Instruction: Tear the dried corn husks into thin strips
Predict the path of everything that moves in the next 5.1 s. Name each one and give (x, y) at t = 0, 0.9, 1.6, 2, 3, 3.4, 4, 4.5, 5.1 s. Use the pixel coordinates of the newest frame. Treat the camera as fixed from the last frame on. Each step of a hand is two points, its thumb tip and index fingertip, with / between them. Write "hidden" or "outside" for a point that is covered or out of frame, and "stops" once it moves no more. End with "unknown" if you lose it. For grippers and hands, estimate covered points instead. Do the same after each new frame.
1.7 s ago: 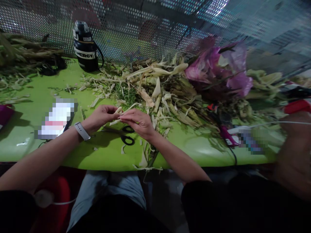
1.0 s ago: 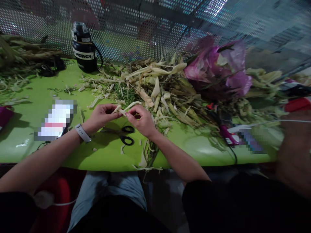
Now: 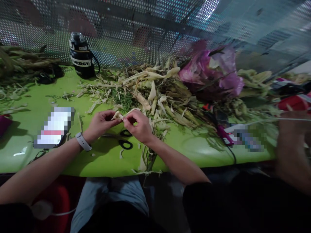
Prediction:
pale dried corn husk strips: (121, 116) (122, 116) (122, 117) (126, 132) (128, 135) (129, 134) (122, 122) (122, 123) (117, 115)
left hand: (124, 122)/(122, 118) (125, 124)/(123, 121) (126, 124)/(124, 124) (129, 139)/(130, 138) (130, 138)/(127, 139) (132, 142)/(130, 143) (124, 124)/(122, 130) (129, 124)/(122, 131) (125, 120)/(120, 123)
right hand: (125, 119)/(127, 123) (123, 117)/(124, 120) (125, 119)/(121, 119) (121, 124)/(124, 125) (127, 127)/(127, 129) (122, 119)/(120, 121) (125, 115)/(130, 121) (128, 110)/(131, 117) (121, 121)/(126, 125)

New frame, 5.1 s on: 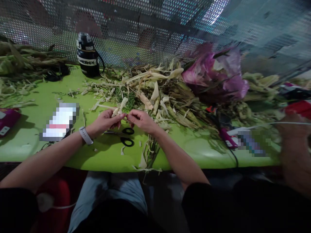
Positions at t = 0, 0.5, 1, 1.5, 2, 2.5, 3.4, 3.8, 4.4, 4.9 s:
pale dried corn husk strips: (120, 112) (116, 109) (121, 108) (119, 108) (125, 123) (127, 130) (124, 120) (121, 114) (119, 107) (119, 110)
left hand: (127, 117)/(122, 120) (123, 111)/(118, 122) (124, 111)/(129, 109) (121, 109)/(124, 111) (131, 123)/(128, 136) (135, 132)/(132, 140) (129, 118)/(124, 125) (129, 119)/(123, 121) (122, 108)/(124, 107) (122, 109)/(125, 107)
right hand: (124, 117)/(128, 122) (129, 114)/(130, 119) (118, 122)/(118, 125) (114, 128)/(116, 132) (125, 117)/(122, 118) (125, 114)/(125, 117) (132, 107)/(136, 111) (128, 114)/(135, 122) (130, 109)/(134, 115) (118, 123)/(123, 129)

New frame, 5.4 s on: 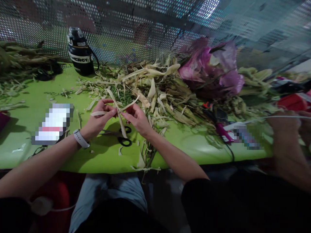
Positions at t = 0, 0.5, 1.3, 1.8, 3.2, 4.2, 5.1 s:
pale dried corn husk strips: (120, 111) (120, 114) (122, 111) (119, 119) (114, 114) (124, 126) (117, 111)
left hand: (117, 110)/(114, 103) (120, 113)/(118, 106) (119, 118)/(117, 107) (121, 111)/(120, 121) (122, 115)/(114, 122) (129, 128)/(119, 134) (120, 111)/(123, 111)
right hand: (121, 113)/(123, 111) (121, 118)/(116, 115) (124, 113)/(121, 115) (121, 119)/(120, 118) (119, 121)/(125, 124) (120, 114)/(120, 116) (125, 117)/(128, 122)

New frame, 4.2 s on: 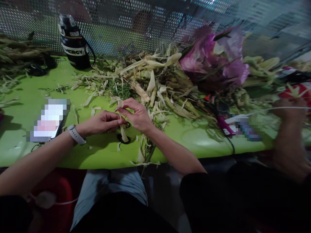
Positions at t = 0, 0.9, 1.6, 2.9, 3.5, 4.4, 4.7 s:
pale dried corn husk strips: (121, 121) (114, 106) (111, 103) (114, 106) (114, 110) (119, 104) (118, 105)
left hand: (126, 123)/(116, 130) (117, 106)/(120, 106) (115, 105)/(115, 103) (114, 104)/(115, 107) (117, 106)/(117, 111) (102, 97)/(106, 103) (110, 102)/(111, 103)
right hand: (117, 109)/(117, 111) (122, 112)/(126, 117) (121, 103)/(123, 116) (124, 104)/(125, 115) (116, 116)/(116, 115) (120, 108)/(123, 108) (121, 109)/(124, 108)

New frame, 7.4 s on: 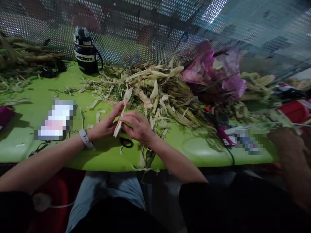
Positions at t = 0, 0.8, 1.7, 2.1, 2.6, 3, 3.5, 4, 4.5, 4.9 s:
pale dried corn husk strips: (123, 112) (117, 110) (119, 110) (122, 112) (118, 106) (121, 111) (123, 111) (118, 108) (119, 112) (122, 111)
left hand: (124, 127)/(129, 102) (121, 111)/(119, 107) (123, 114)/(125, 108) (123, 116)/(125, 112) (122, 109)/(118, 107) (121, 119)/(122, 121) (123, 115)/(123, 106) (120, 109)/(119, 107) (120, 113)/(119, 111) (122, 115)/(124, 115)
right hand: (122, 124)/(117, 122) (120, 126)/(116, 124) (127, 113)/(126, 113) (126, 113)/(127, 114) (122, 114)/(123, 116) (125, 115)/(123, 115) (126, 111)/(127, 113) (124, 111)/(128, 104) (122, 118)/(123, 118) (126, 111)/(127, 113)

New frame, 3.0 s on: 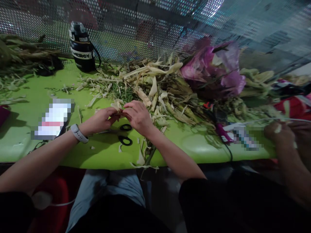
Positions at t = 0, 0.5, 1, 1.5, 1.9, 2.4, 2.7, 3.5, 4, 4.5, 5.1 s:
pale dried corn husk strips: (119, 109) (121, 109) (116, 106) (117, 110) (120, 109) (120, 111) (120, 111) (119, 109) (120, 109) (124, 119) (126, 124)
left hand: (119, 118)/(121, 119) (121, 113)/(121, 104) (118, 108)/(117, 105) (118, 111)/(117, 109) (120, 113)/(122, 113) unknown
right hand: (123, 113)/(121, 113) (124, 109)/(125, 111) (122, 109)/(126, 101) (120, 116)/(121, 116) (124, 109)/(125, 111) (124, 110)/(124, 112) (124, 108)/(127, 112) (119, 113)/(122, 109) (122, 109)/(128, 103) (122, 110)/(125, 112) (127, 104)/(128, 107)

